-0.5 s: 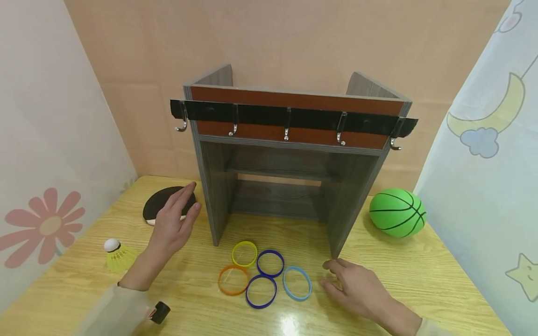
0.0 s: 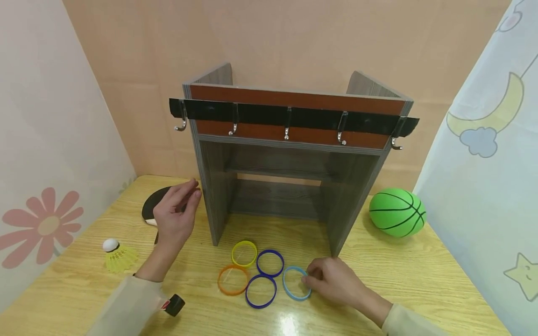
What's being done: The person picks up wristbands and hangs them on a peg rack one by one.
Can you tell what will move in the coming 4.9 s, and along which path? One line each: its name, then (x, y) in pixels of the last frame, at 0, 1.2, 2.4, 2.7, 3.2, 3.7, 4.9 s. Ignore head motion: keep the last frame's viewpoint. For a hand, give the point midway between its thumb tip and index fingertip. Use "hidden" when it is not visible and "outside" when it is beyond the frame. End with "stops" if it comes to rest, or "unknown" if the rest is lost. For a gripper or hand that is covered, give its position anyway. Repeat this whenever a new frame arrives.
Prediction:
light blue wristband: (297, 283) (302, 229) (192, 156) (183, 141) (186, 145) stops
right hand: (309, 283) (323, 237) (218, 164) (207, 153) (206, 155) (211, 160) (289, 235)

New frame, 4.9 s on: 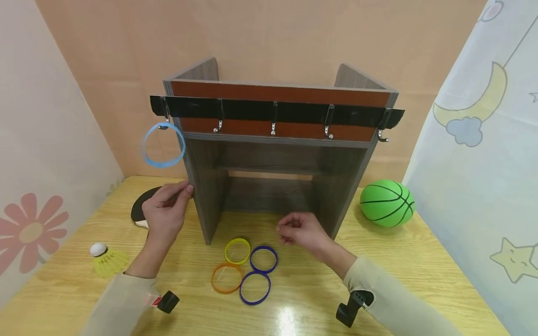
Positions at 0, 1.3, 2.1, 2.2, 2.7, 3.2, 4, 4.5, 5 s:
dark blue wristband: (264, 259) (264, 259) (266, 258) (267, 259) (276, 257) (282, 254) (272, 211) (250, 187) (229, 161)
right hand: (280, 232) (280, 260) (280, 259) (281, 258) (290, 254) (299, 254) (295, 219) (275, 194) (257, 172)

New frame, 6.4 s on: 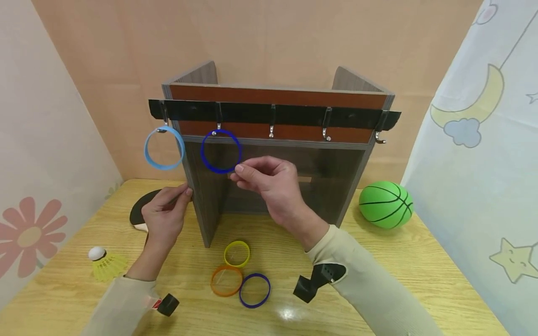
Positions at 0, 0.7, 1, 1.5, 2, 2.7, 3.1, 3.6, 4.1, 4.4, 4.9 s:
dark blue wristband: (255, 290) (255, 290) (255, 290) (255, 290) (255, 290) (255, 290) (255, 291) (257, 289) (264, 287) (270, 287) (273, 284)
right hand: (241, 167) (249, 207) (256, 228) (271, 260) (272, 281) (267, 284) (268, 286) (269, 285) (276, 280) (284, 283) (289, 280)

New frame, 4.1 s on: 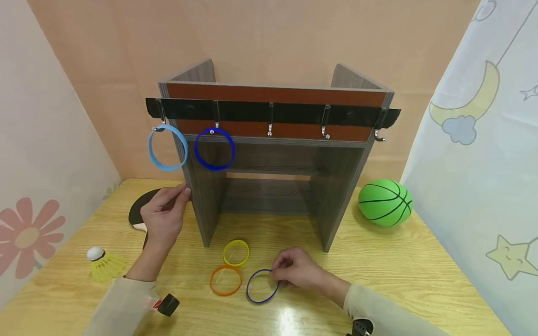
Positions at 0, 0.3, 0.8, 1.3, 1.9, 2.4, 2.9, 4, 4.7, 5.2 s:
dark blue wristband: (263, 287) (269, 286) (272, 283) (275, 268) (279, 225) (279, 192) (278, 162) (277, 149) (270, 152) (271, 151)
right hand: (275, 279) (283, 282) (288, 279) (298, 267) (306, 230) (309, 201) (309, 177) (304, 161) (299, 167) (297, 191)

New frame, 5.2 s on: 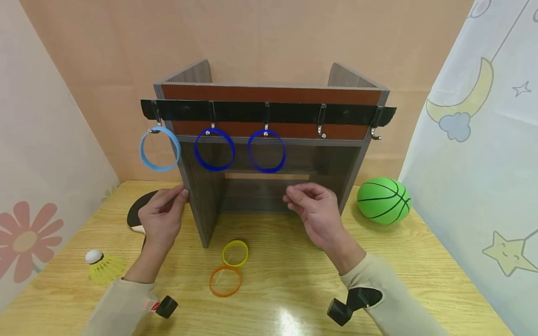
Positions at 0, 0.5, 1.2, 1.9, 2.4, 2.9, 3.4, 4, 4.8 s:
orange wristband: (225, 281) (225, 281) (225, 281) (225, 281) (225, 282) (224, 282) (229, 293) (250, 283) (276, 237)
right hand: (294, 191) (273, 234) (251, 286) (242, 285) (239, 284) (237, 285) (244, 285) (264, 277) (301, 238)

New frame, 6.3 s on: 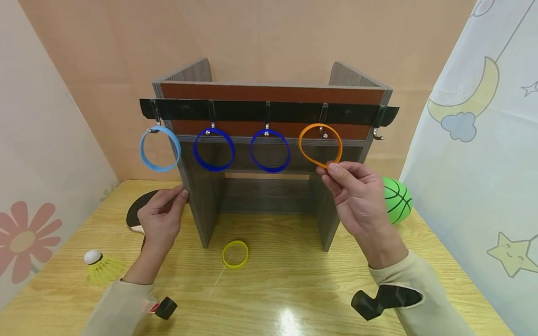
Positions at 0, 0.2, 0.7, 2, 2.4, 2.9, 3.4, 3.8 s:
right hand: (338, 166) (334, 169) (330, 173) (260, 247) (248, 254) (247, 256) stops

